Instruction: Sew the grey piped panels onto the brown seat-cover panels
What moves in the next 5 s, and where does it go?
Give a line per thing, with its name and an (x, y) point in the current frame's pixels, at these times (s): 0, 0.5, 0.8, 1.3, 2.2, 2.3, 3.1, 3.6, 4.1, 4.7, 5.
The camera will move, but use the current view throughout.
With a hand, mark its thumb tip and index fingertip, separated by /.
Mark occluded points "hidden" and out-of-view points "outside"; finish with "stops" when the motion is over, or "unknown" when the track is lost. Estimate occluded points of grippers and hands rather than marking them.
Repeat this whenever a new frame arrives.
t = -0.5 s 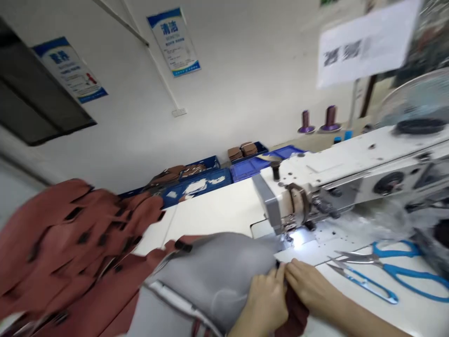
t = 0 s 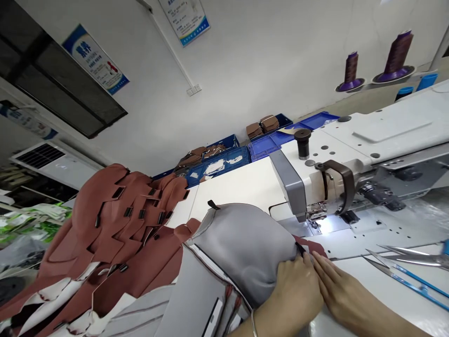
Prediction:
grey piped panel with brown face: (228, 286) (238, 266) (243, 258) (248, 254) (246, 258) (247, 258) (241, 262) (241, 262) (242, 259) (241, 264) (243, 265)
brown seat-cover panel: (312, 250) (321, 232) (323, 225) (321, 221) (324, 225) (325, 225) (317, 241) (321, 242) (325, 230) stops
left hand: (311, 281)/(312, 263) (318, 258)/(321, 257) (317, 249)/(320, 248) (321, 249)/(321, 246) (319, 240)/(318, 236) (318, 242)/(318, 238) (303, 219)/(308, 219) (311, 235)/(309, 239) (328, 245)/(316, 238) (314, 247)/(315, 235) (316, 246)/(316, 243)
right hand: (315, 284)/(305, 266) (328, 283)/(311, 266) (326, 268)/(305, 250) (321, 265)/(307, 240) (325, 268)/(304, 249) (325, 271)/(305, 249) (325, 272)/(310, 257) (325, 271)/(311, 257) (328, 271)/(311, 259) (327, 269)/(310, 258) (326, 266)/(311, 261)

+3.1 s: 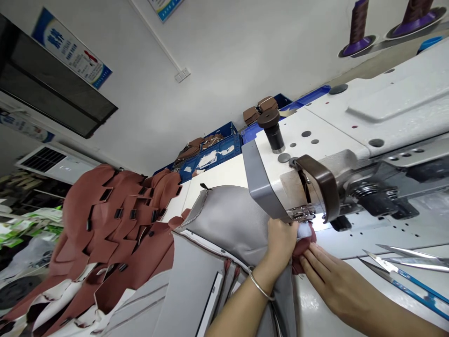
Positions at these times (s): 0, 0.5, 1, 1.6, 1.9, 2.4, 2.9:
brown seat-cover panel: (302, 253) (304, 254) (310, 238) stops
left hand: (294, 216)/(300, 216) (302, 234)/(301, 238) (319, 249)/(307, 239) (305, 249)/(307, 234) (307, 248)/(308, 243) stops

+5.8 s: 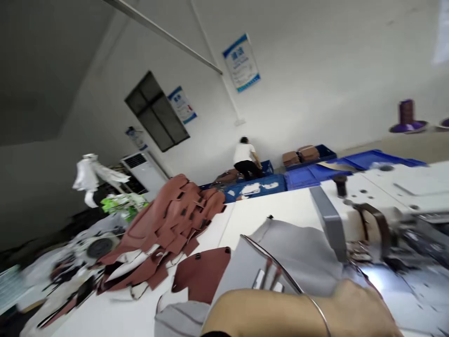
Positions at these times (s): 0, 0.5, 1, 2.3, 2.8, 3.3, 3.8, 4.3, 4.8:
grey piped panel with brown face: (269, 281) (266, 283) (276, 280) (278, 281) (276, 276) (281, 280) (282, 280) (286, 275) (287, 276)
brown seat-cover panel: hidden (363, 336) outside outside outside outside (370, 314) (365, 330) outside

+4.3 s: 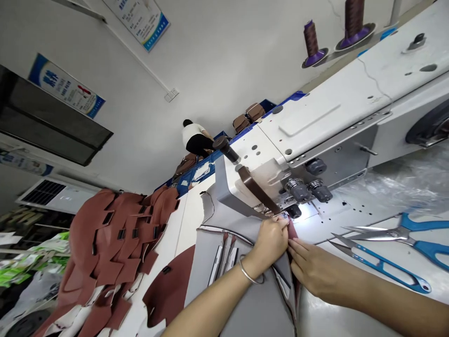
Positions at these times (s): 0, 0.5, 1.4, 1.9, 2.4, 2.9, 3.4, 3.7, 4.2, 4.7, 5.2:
grey piped panel with brown face: (228, 260) (229, 261) (224, 270) (218, 298) (236, 276) (236, 277) (239, 267) (240, 270) (234, 281) (242, 282) (242, 260)
brown seat-cover panel: (295, 271) (297, 278) (295, 275) (301, 277) (307, 279) (313, 282) (308, 256) (305, 251) (312, 283) (315, 275) (301, 241)
left hand: (283, 225)/(289, 232) (284, 229)/(288, 230) (281, 264)/(282, 240) (268, 246)/(282, 249) (291, 275)/(293, 243) (305, 269)/(303, 265) (299, 251)/(298, 239) (297, 245)/(298, 236) (300, 299)/(299, 268) (309, 290)/(310, 269) (293, 251)/(296, 239)

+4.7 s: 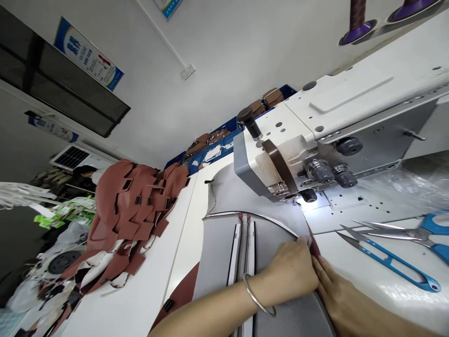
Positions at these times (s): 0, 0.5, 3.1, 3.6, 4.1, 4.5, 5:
grey piped panel with brown face: (244, 253) (246, 235) (256, 261) (235, 233) (228, 226) (240, 233) (244, 225)
brown seat-cover panel: (316, 257) (306, 227) hidden hidden hidden hidden (284, 305)
left hand: (308, 269)/(311, 252) (297, 234)/(301, 225) (297, 219)/(293, 211) (282, 295)/(302, 260) (268, 273)/(280, 279) (283, 285)/(298, 263) (282, 271)/(293, 240)
right hand: (321, 298)/(304, 272) (314, 263)/(296, 238) unknown

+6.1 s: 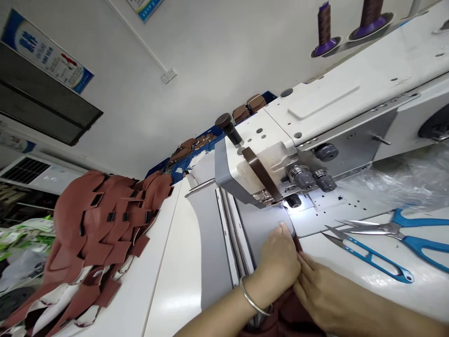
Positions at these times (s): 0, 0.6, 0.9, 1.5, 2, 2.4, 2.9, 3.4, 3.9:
grey piped panel with brown face: (237, 229) (238, 235) (238, 231) (234, 219) (228, 209) (228, 208) (227, 205) (226, 206) (221, 199)
brown seat-cover panel: (288, 314) outside (297, 327) (289, 291) (291, 279) (290, 279) (291, 268) (292, 272) (285, 263)
left hand: (289, 252)/(284, 225) (287, 270)/(292, 247) (287, 260)/(292, 240) (282, 232)/(287, 224) (281, 225)/(283, 222) (282, 227)/(284, 223) (273, 226)/(277, 218) (282, 230)/(280, 225) (266, 223)/(266, 216)
right hand: (298, 295)/(286, 274) (308, 321)/(299, 298) (304, 306)/(293, 284) (299, 267)/(288, 250) (303, 243)/(293, 235) (300, 240)/(291, 232) (304, 239)/(293, 233) (302, 238)/(287, 228) (303, 235)/(287, 224)

